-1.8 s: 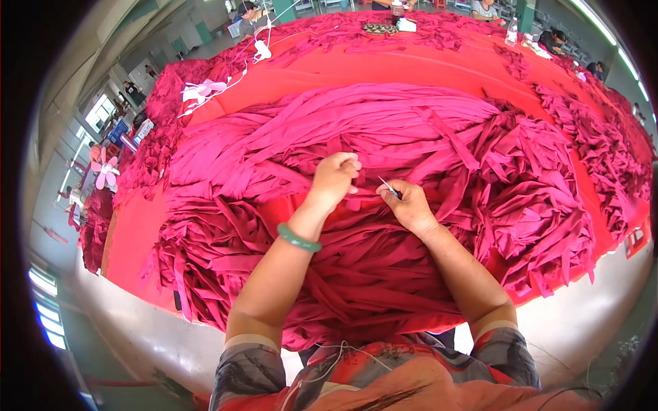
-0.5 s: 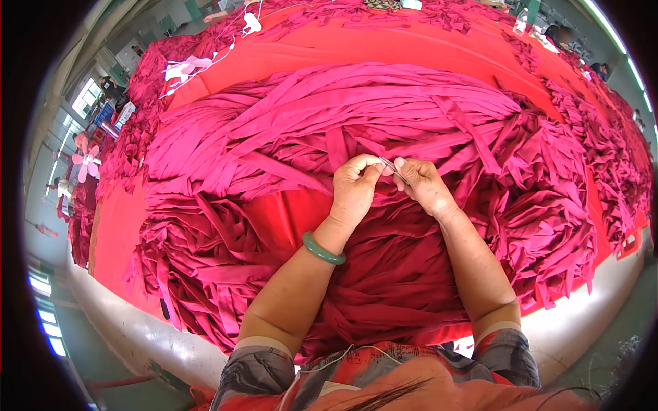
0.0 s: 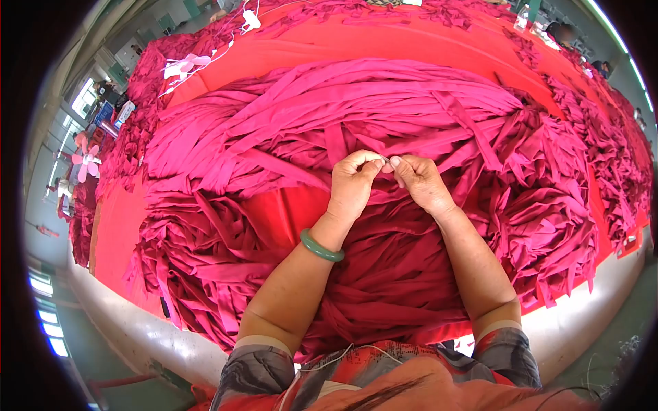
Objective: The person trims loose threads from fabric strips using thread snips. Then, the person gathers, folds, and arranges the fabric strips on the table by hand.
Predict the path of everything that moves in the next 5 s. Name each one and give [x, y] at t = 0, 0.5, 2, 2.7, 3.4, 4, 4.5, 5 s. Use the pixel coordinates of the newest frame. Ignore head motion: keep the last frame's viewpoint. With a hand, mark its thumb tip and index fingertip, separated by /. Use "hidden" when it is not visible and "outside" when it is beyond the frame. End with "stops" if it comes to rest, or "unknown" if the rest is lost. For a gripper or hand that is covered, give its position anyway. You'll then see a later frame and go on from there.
blue-handled thread snips: [395, 167] [393, 173] [366, 205] [365, 199] [364, 198] [389, 184] [406, 176] [404, 178]
magenta fabric strip: [385, 177] [363, 191] [348, 192] [350, 190] [350, 192] [372, 194] [377, 186] [376, 187]
left hand: [381, 160]/[386, 161] [353, 148]/[356, 149] [346, 146]/[347, 149] [347, 147]/[348, 149] [348, 150]/[347, 152] [364, 182]/[363, 196] [368, 181]/[363, 169] [373, 185]/[355, 158]
right hand: [393, 160]/[387, 171] [375, 183]/[375, 165] [372, 184]/[354, 204] [373, 179]/[355, 197] [370, 182]/[356, 197] [381, 188]/[382, 178] [387, 181]/[385, 178] [390, 181]/[387, 177]

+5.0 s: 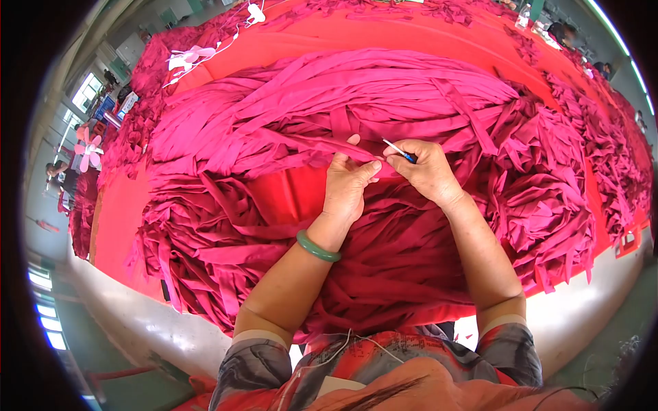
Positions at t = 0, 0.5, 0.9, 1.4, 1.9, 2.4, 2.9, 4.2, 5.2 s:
blue-handled thread snips: [405, 155] [387, 155] [401, 146] [394, 151] [405, 159] [401, 160] [398, 161] [401, 163] [432, 141]
left hand: [376, 162]/[359, 138] [376, 163]/[360, 139] [375, 165]/[363, 144] [375, 161]/[363, 140] [375, 159]/[365, 139] [375, 157]/[364, 141] [378, 161]/[369, 143] [367, 151]/[363, 144] [350, 148]/[353, 153]
right hand: [392, 158]/[389, 154] [385, 160]/[389, 156] [391, 152]/[393, 148] [385, 152]/[388, 147] [403, 162]/[405, 157] [396, 165]/[399, 157] [393, 165]/[396, 156] [385, 160]/[387, 150] [410, 142]/[410, 141]

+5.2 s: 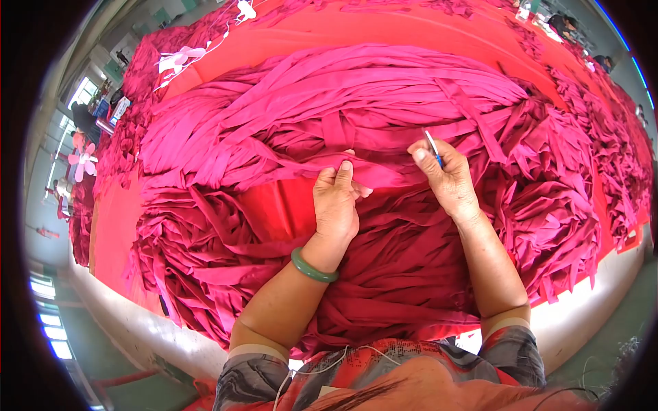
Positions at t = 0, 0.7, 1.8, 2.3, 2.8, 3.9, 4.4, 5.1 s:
blue-handled thread snips: [437, 154] [432, 157] [423, 168] [422, 170] [424, 156] [388, 199] [435, 162] [423, 168]
magenta fabric strip: [378, 175] [376, 175] [390, 179] [387, 177] [390, 174] stops
left hand: [345, 161]/[348, 166] [338, 165]/[344, 172] [384, 170]/[384, 167] [371, 159]/[373, 167] [366, 157]/[370, 166] [368, 162]/[373, 171] [368, 161]/[373, 170] [391, 176]/[386, 152]
right hand: [412, 156]/[412, 153] [412, 158]/[408, 160] [403, 173]/[420, 164] [404, 178]/[415, 169] [425, 160]/[421, 169] [393, 183]/[378, 195] [413, 164]/[417, 141] [405, 177]/[407, 173]

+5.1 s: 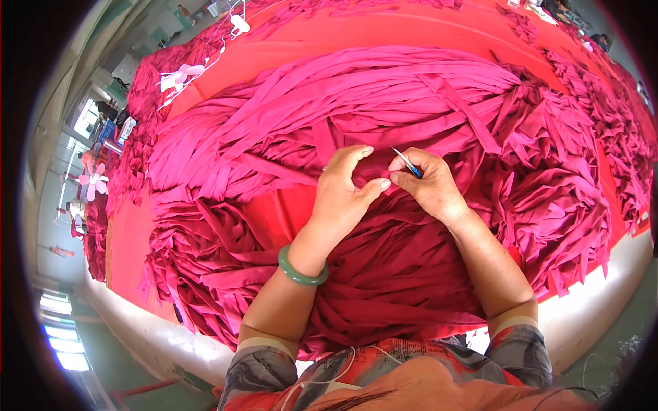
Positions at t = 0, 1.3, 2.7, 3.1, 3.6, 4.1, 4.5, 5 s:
magenta fabric strip: [378, 171] [389, 180] [394, 186] [395, 185] [399, 183] [392, 181] stops
left hand: [378, 177]/[371, 155] [382, 184]/[378, 179] [392, 186]/[391, 181] [393, 186]/[394, 181] [392, 189]/[392, 183] [385, 176]/[384, 168] stops
right hand: [393, 177]/[395, 173] [406, 167]/[411, 170] [403, 180]/[403, 181] [408, 178]/[406, 175] [409, 178]/[410, 169] stops

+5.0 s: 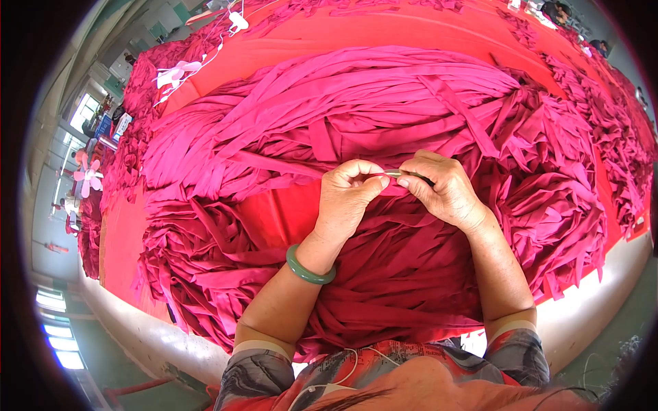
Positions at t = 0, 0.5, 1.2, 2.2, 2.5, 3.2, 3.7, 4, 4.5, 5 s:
blue-handled thread snips: [405, 175] [416, 170] [423, 176] [408, 184] [417, 170] [406, 176] [403, 181] [403, 181] [417, 176] [414, 173]
left hand: [383, 181]/[382, 173] [383, 181]/[382, 172] [359, 161]/[362, 160] [387, 187]/[387, 180] [391, 192]/[387, 181] [388, 186]/[386, 178] stops

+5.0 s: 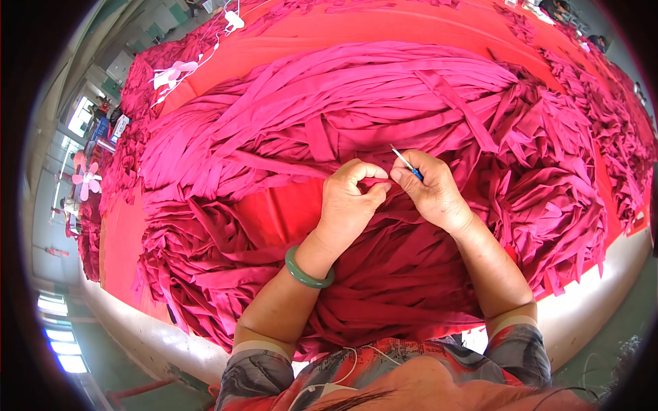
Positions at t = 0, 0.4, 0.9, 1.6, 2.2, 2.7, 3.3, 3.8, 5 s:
blue-handled thread snips: [412, 169] [413, 169] [411, 173] [416, 170] [421, 168] [412, 178] [413, 168] [405, 173] [398, 176]
right hand: [394, 175]/[398, 171] [392, 173]/[397, 174] [393, 176]/[398, 175] [393, 173]/[398, 174] [397, 170]/[402, 166] [393, 176]/[398, 174] [411, 170]/[408, 164] [399, 185]/[405, 169] [394, 188]/[404, 177]

